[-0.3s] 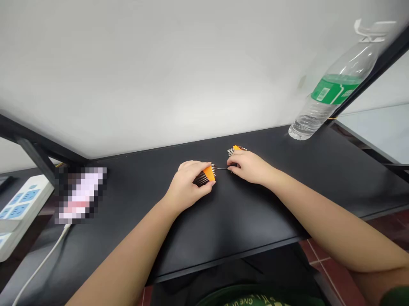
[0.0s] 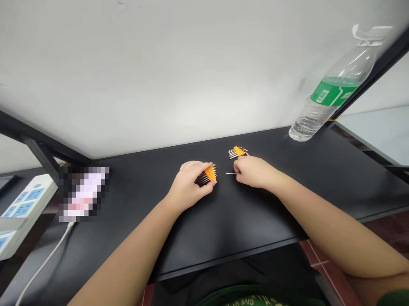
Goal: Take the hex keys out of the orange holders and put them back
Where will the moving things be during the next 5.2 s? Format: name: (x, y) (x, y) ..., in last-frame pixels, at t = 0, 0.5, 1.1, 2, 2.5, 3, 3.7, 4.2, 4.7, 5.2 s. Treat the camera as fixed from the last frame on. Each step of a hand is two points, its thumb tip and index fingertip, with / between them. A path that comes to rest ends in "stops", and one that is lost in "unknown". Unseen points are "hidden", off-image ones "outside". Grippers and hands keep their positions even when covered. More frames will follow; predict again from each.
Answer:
orange hex key holder: (210, 173) (211, 173) (210, 172) (211, 174) (208, 173) (200, 166) (194, 159) stops
dark orange hex key holder: (239, 151) (239, 151) (239, 151) (239, 151) (237, 150) (228, 158) (213, 173) (209, 179) (212, 175) (211, 175)
thin silver hex key: (231, 173) (222, 174) (222, 175) (217, 176) hidden hidden hidden hidden hidden hidden
left hand: (212, 181)/(214, 166) (211, 180)/(213, 165) (211, 180)/(213, 165) (212, 182)/(214, 167) (209, 180)/(213, 166) (200, 171)/(202, 159) (214, 180)/(216, 166) (212, 184)/(212, 173) (212, 181)/(216, 171) (211, 180)/(214, 170)
right hand: (241, 175)/(240, 176) (233, 176)/(232, 181) (231, 176)/(229, 180) (219, 181)/(220, 184) (233, 158)/(233, 157) (231, 161)/(229, 161) (220, 179)/(218, 180) (218, 182)/(218, 183) (219, 178)/(214, 172) (219, 177)/(212, 171)

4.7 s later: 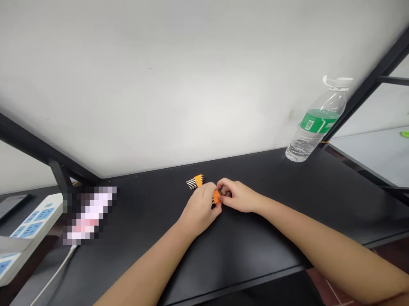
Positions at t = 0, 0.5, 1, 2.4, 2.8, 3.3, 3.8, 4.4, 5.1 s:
bunch of large silver hex keys: hidden hidden (219, 191) (220, 192) (221, 189) (222, 190) (227, 192) (225, 192) (222, 204)
left hand: (216, 202)/(220, 191) (215, 200)/(218, 190) (214, 198)/(213, 187) (215, 199)/(216, 186) (214, 200)/(214, 189) (212, 200)/(212, 190) (209, 202)/(212, 190) (208, 198)/(211, 185) (215, 199)/(215, 178)
right hand: (223, 198)/(218, 193) (222, 197)/(216, 191) (221, 196)/(217, 190) (217, 192)/(219, 195) (220, 191)/(222, 194) (225, 187)/(229, 189) (234, 184)/(237, 189) (235, 191)/(228, 191) (220, 192)/(221, 188)

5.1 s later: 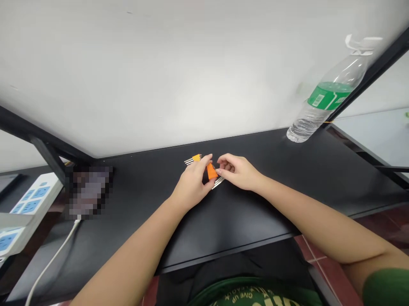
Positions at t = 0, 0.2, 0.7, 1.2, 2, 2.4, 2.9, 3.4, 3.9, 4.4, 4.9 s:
dark orange hex key holder: (212, 172) (216, 174) (216, 174) (212, 172) (203, 169) stops
bunch of small silver hex keys: hidden hidden hidden (220, 163) (232, 163) (232, 165) (231, 170) (227, 171) (222, 171) hidden hidden
left hand: (213, 178)/(212, 156) (216, 179)/(217, 158) (217, 176)/(221, 162) (210, 174)/(214, 162) (205, 173)/(205, 157) (206, 173)/(205, 158) (206, 174)/(205, 158) (207, 173)/(206, 158) (207, 173)/(205, 157) (206, 173)/(205, 157) (206, 175)/(211, 159)
right hand: (218, 171)/(218, 167) (214, 170)/(219, 172) (220, 170)/(220, 171) (228, 163)/(227, 163) (242, 159)/(239, 160) (240, 164)/(234, 165) (239, 174)/(231, 169) (231, 170)/(233, 171) (227, 170)/(224, 173) (227, 179)/(221, 178) (228, 176)/(226, 180)

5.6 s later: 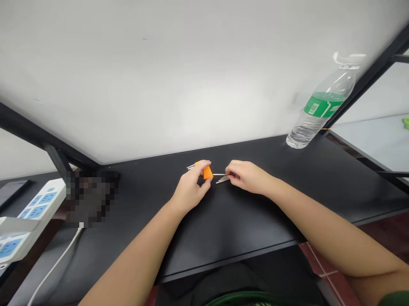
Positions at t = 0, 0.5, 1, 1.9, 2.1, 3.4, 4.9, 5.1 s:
dark orange hex key holder: (208, 173) (210, 176) stops
left hand: (208, 178)/(210, 163) (210, 182)/(215, 167) (212, 181)/(215, 166) (218, 185)/(216, 167) (214, 184)/(214, 170) stops
right hand: (231, 176)/(230, 179) (232, 177)/(229, 181) (232, 176)/(229, 181) (221, 184)/(221, 187) (223, 181)/(225, 186) (237, 177)/(237, 181) (235, 173)/(233, 178) (234, 173)/(233, 178)

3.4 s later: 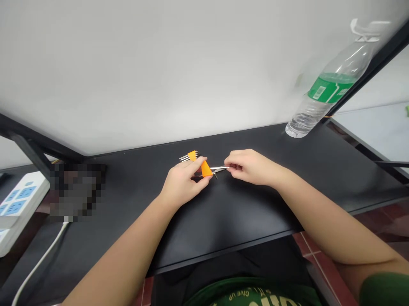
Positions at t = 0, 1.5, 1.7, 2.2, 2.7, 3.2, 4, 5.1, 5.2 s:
dark orange hex key holder: (206, 170) (206, 169) (206, 168) (210, 174) (206, 171) (208, 175) (206, 177) (207, 181) (207, 181)
bunch of large silver hex keys: (219, 168) (219, 169) (219, 168) (218, 177) (214, 174) (217, 180) (216, 184) hidden hidden
left hand: (208, 176)/(208, 161) (207, 175)/(206, 161) (207, 175)/(206, 161) (211, 178)/(207, 176) (207, 178)/(205, 173) (210, 180)/(203, 180) (210, 181)/(206, 175) (208, 185)/(201, 183) (208, 185)/(201, 183)
right hand: (232, 169)/(232, 173) (229, 166)/(228, 170) (229, 165)/(227, 170) (218, 174)/(213, 173) (215, 177)/(216, 177) (216, 176)/(219, 184) (212, 184)/(216, 183) (230, 171)/(229, 173) (229, 170)/(229, 172)

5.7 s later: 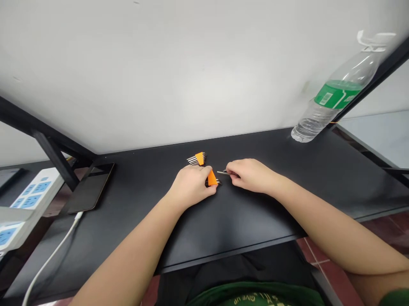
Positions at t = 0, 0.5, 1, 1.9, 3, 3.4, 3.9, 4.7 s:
left hand: (213, 184)/(207, 182) (214, 183)/(213, 178) (217, 182)/(214, 178) (217, 183)/(215, 173) (218, 183)/(216, 176) (217, 182)/(217, 172) (217, 181)/(215, 174) (219, 183)/(220, 170)
right hand: (235, 176)/(233, 178) (233, 176)/(232, 180) (232, 173)/(226, 177) (239, 166)/(237, 170) (235, 174)/(234, 178) (235, 172)/(232, 176) (234, 170)/(230, 174) (230, 172)/(226, 176)

